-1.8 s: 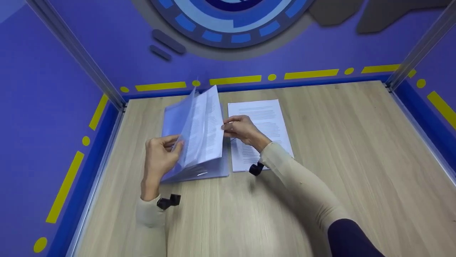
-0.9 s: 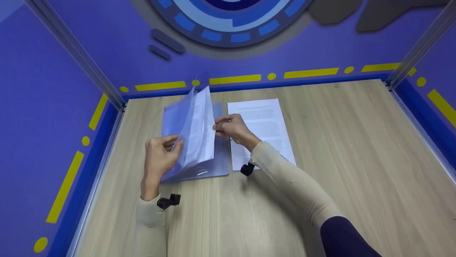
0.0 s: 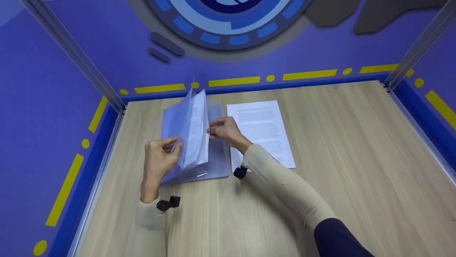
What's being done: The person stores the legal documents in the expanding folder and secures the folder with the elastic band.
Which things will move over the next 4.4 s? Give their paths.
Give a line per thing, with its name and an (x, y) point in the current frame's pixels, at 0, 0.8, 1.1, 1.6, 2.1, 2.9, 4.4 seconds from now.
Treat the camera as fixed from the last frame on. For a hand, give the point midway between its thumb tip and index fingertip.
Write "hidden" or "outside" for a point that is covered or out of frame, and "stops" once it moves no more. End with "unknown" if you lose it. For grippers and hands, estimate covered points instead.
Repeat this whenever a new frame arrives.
right hand: (210, 132) (214, 131) (219, 130) (234, 127) (254, 125) (282, 129) (283, 135)

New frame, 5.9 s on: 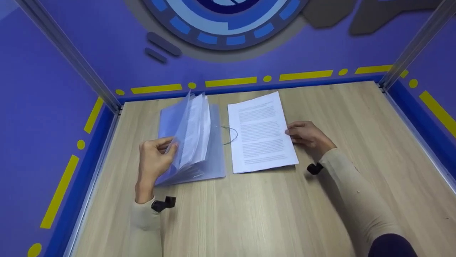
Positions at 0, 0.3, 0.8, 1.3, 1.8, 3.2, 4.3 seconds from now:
white printed document: (260, 133) (263, 132) (271, 129) (267, 125) (252, 124) (229, 128) (215, 130)
right hand: (288, 133) (290, 133) (298, 132) (293, 128) (279, 128) (257, 127) (240, 128)

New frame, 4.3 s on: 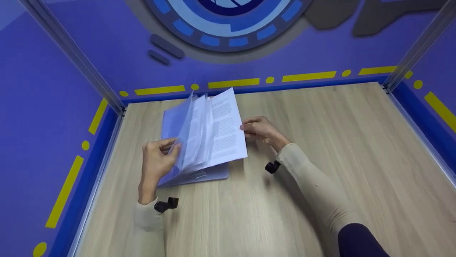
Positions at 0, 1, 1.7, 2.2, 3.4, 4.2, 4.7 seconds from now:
white printed document: (217, 131) (215, 135) (212, 136) (209, 136) (209, 140) hidden hidden
left hand: (182, 145) (182, 145) (182, 145) (183, 145) (201, 151) (211, 162) (222, 164)
right hand: (242, 130) (230, 134) (222, 136) (217, 138) (225, 140) (241, 134) (246, 135)

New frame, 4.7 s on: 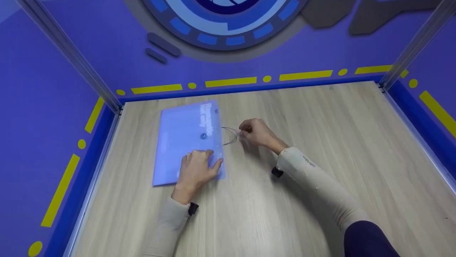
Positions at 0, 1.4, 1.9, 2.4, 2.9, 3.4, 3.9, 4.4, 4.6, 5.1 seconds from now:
thin elastic band loop: (236, 134) (233, 134) (227, 135) (223, 135) (217, 134) (211, 135) (207, 137) hidden hidden hidden
right hand: (243, 134) (239, 137) (231, 137) (225, 136) (219, 137) (214, 138) (210, 140) stops

